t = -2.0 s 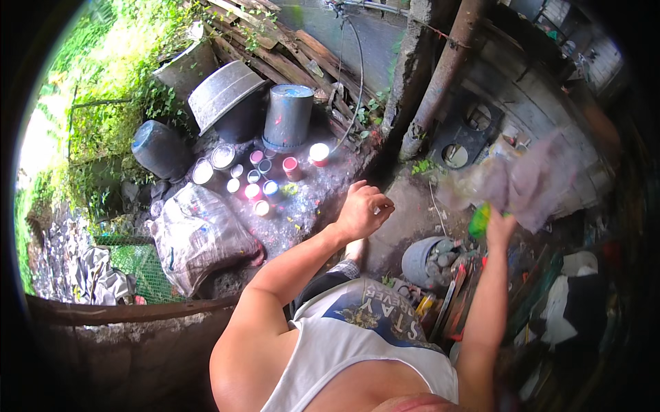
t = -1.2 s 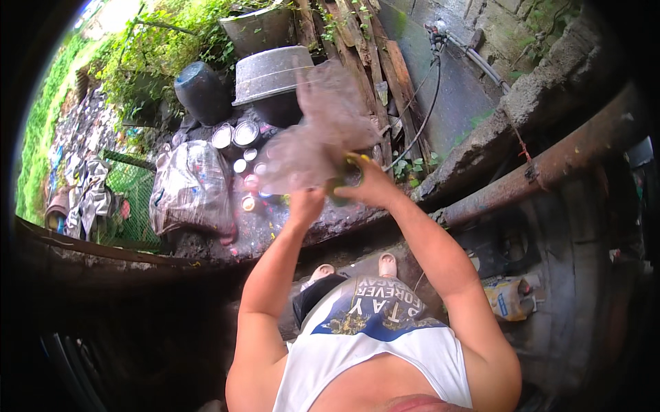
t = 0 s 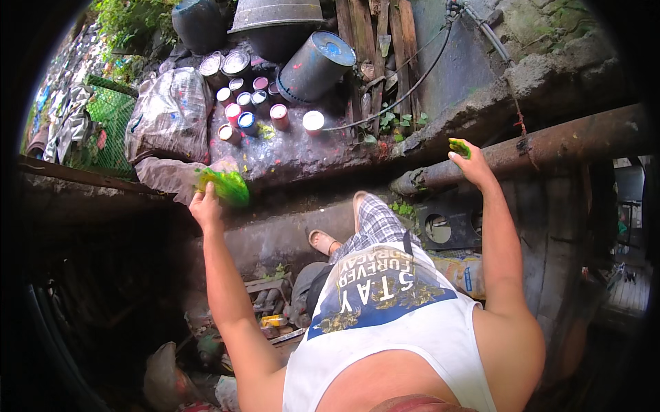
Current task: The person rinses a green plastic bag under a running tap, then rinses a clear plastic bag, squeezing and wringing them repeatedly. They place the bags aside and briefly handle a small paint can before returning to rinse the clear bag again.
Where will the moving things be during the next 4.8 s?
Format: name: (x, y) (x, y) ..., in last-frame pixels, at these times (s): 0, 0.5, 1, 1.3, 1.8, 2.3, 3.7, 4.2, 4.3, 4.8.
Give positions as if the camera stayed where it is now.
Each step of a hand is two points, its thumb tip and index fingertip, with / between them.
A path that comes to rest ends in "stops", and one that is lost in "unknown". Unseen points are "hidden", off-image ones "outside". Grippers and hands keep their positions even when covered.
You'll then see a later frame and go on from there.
clear plastic bag with green paint: (196, 182) (212, 161) (233, 153) (244, 145) (252, 139) (251, 153) (212, 116) (236, 92) (253, 83) (294, 72)
dark rubber hose: (404, 97) (404, 97) (404, 97) (404, 97) (404, 97) (404, 97) (394, 70) (403, 75) (411, 69) (417, 62)
left hand: (209, 182)/(214, 186) (222, 165)/(226, 172) (243, 160)/(244, 165) (249, 154)/(251, 155) (253, 150)/(253, 152) (253, 168)/(251, 170) (222, 91)/(218, 95) (243, 68)/(236, 67) (248, 63)/(245, 59) (287, 35)/(282, 35)
right hand: (450, 154)/(450, 142) (441, 118)/(441, 106) (426, 37)/(428, 28) (444, 10)/(443, 7) (450, 1)/outside (388, 58)/(382, 53) (298, 100)/(287, 89) (284, 91)/(281, 79) (285, 83)/(279, 70) (280, 51)/(283, 45)

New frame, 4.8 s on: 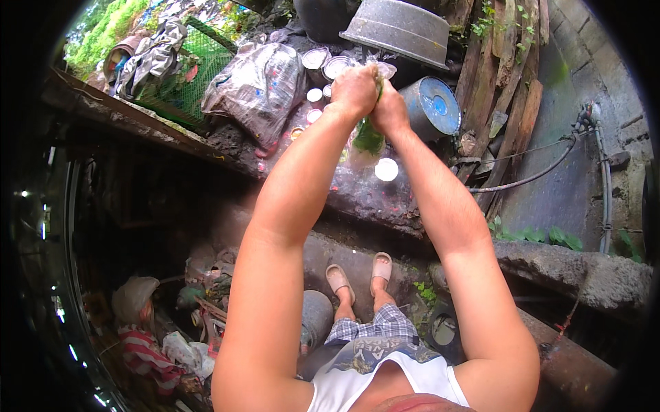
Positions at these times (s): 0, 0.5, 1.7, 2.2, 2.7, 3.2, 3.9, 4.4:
clear plastic bag with green paint: (369, 126) (382, 81) (389, 104) (373, 89) (327, 122) (319, 93) (338, 91) (339, 85)
dark rubber hose: (510, 185) (520, 193) (517, 194) (527, 186) (497, 189) (502, 190) (502, 181) (494, 173)
left hand: (375, 78)/(372, 75) (367, 15)/(359, 20) (374, 71)/(375, 67) (385, 45)/(378, 42) (335, 82)/(330, 82) (329, 46)/(325, 49) (354, 51)/(352, 49) (346, 16)/(345, 17)
right hand: (364, 92)/(373, 84) (393, 112)/(400, 108) (392, 133)/(394, 131) (380, 86)/(383, 86) (362, 121)/(361, 110) (357, 104)/(359, 100) (357, 84)/(376, 65) (356, 79)/(360, 79)

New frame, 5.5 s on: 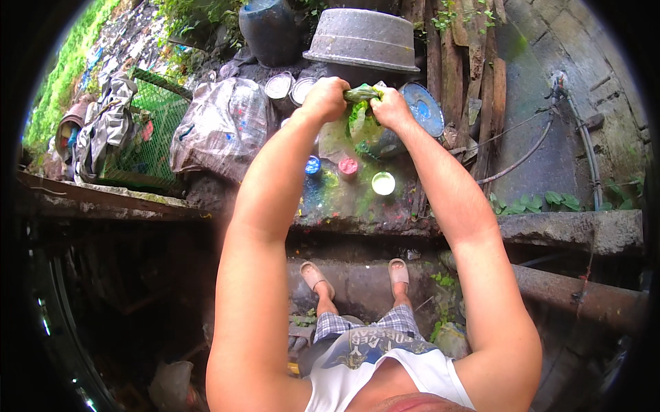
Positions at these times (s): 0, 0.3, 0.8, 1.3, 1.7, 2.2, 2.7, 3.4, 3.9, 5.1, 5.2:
clear plastic bag with green paint: (356, 124) (359, 130) (368, 133) (354, 74) (351, 114) (348, 130) (345, 116) (343, 130) (359, 85) (361, 71) (346, 70)
dark rubber hose: (510, 168) (509, 167) (509, 161) (503, 163) (502, 160) (509, 160) (509, 161) (500, 156) (500, 161) (504, 166) (504, 167)
left hand: (346, 101)/(348, 96) (352, 89)/(356, 83) (384, 81)/(376, 81) (338, 7)/(334, 23) (350, 74)/(353, 73) (376, 69)/(372, 70) (340, 31)/(335, 45) (358, 68)/(355, 69) outside/(360, 11) outside outside
right hand: (371, 100)/(368, 95) (371, 102)/(384, 82) (360, 97)/(370, 92) (357, 105)/(363, 102) (354, 106)/(369, 82) (355, 95)/(367, 78) (380, 94)/(386, 93) (346, 100)/(360, 85) (357, 106)/(363, 109) (359, 116)/(367, 119) (365, 125)/(370, 126)

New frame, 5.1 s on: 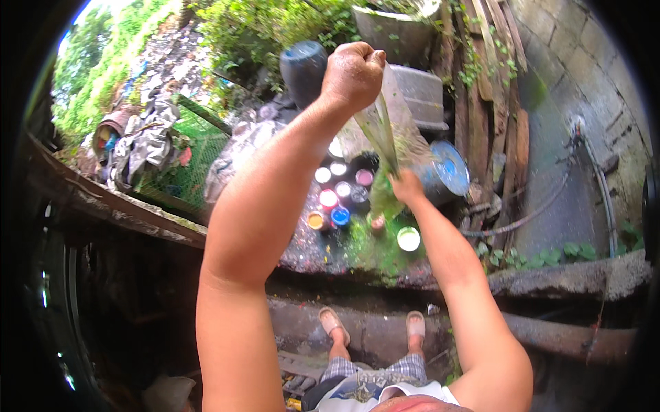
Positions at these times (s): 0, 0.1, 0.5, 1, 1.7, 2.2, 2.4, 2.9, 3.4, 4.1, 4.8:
clear plastic bag with green paint: (390, 134) (377, 132) (364, 176) (356, 156) (402, 148) (375, 201) (379, 199) (364, 110) (347, 149) (359, 178) (378, 187)
dark rubber hose: (521, 222) (521, 223) (531, 215) (524, 213) (527, 218) (518, 211) (512, 213) (519, 220) (521, 221) (516, 224) (543, 217)
left hand: (385, 56)/(377, 67) (378, 53)/(370, 63) (351, 145)/(344, 141) (397, 143)/(393, 145) (386, 84)/(392, 80) (394, 141)/(390, 144) (409, 123)/(403, 128) (340, 15)/(349, 27) (343, 68)/(346, 70) (371, 132)/(370, 130) (357, 156)/(358, 151)
right hand: (387, 174)/(394, 178) (392, 183)/(397, 184) (398, 179)/(397, 172) (374, 163)/(380, 154) (377, 179)/(384, 176) (383, 154)/(394, 150) (382, 152)/(389, 147) (377, 163)/(382, 164) (411, 193)/(406, 180) (418, 204)/(418, 187) (397, 154)/(400, 160)

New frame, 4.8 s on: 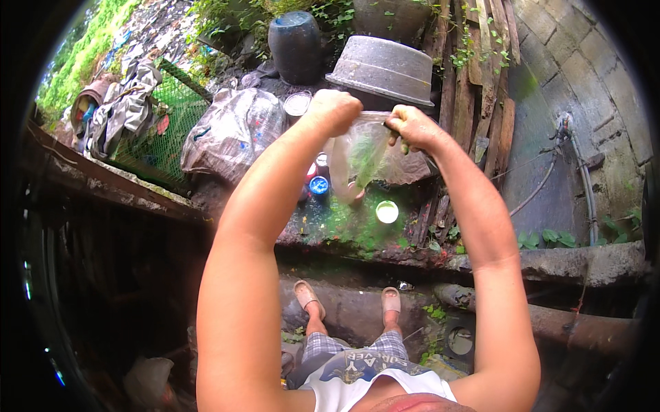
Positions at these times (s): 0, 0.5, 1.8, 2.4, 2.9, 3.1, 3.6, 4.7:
clear plastic bag with green paint: (366, 152) (360, 132) (332, 140) (366, 163) (390, 193) (373, 186) (382, 150) (368, 174)
dark rubber hose: (531, 196) (542, 190) (537, 216) (552, 221) (560, 210) (564, 204) (515, 230) (557, 208)
left hand: (347, 119)/(347, 115) (302, 76)/(308, 72) (331, 91)/(323, 97) (372, 88)/(359, 97) (398, 108)/(386, 107) (385, 123)/(370, 114) (350, 122)/(336, 125) (383, 110)/(379, 107)
right hand: (388, 120)/(390, 127) (421, 125)/(422, 130) (402, 171)/(399, 170) (423, 161)/(418, 153) (395, 128)/(389, 120) (393, 110)/(396, 119) (439, 92)/(442, 98) (380, 116)/(381, 123)

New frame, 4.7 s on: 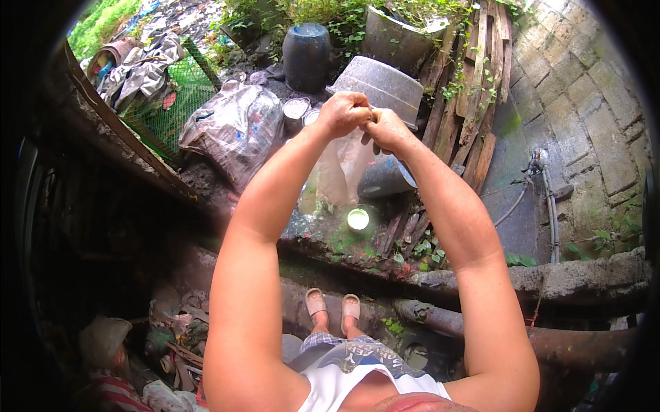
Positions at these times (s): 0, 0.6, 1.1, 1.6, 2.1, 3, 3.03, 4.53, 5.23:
clear plastic bag with green paint: (342, 167) (352, 154) (357, 137) (320, 148) (323, 141) (316, 142) (316, 142) (337, 154) (344, 134)
dark rubber hose: (507, 214) (474, 244) (462, 226) (506, 215) (508, 219) (501, 230) (501, 230) (515, 195) (519, 185)
left hand: (363, 117)/(362, 115) (315, 122)/(315, 118) (329, 108)/(327, 111) (342, 103)/(345, 103) (334, 101)/(337, 99) (329, 103)/(333, 101) (330, 103)/(334, 101) (322, 127)/(321, 123) (323, 105)/(328, 103)
right hand: (360, 121)/(360, 127) (395, 117)/(400, 126) (408, 99)/(411, 98) (367, 148)/(368, 148) (366, 160)/(367, 157) (355, 171)/(358, 166) (355, 171)/(358, 166) (359, 104)/(364, 109) (381, 116)/(388, 119)

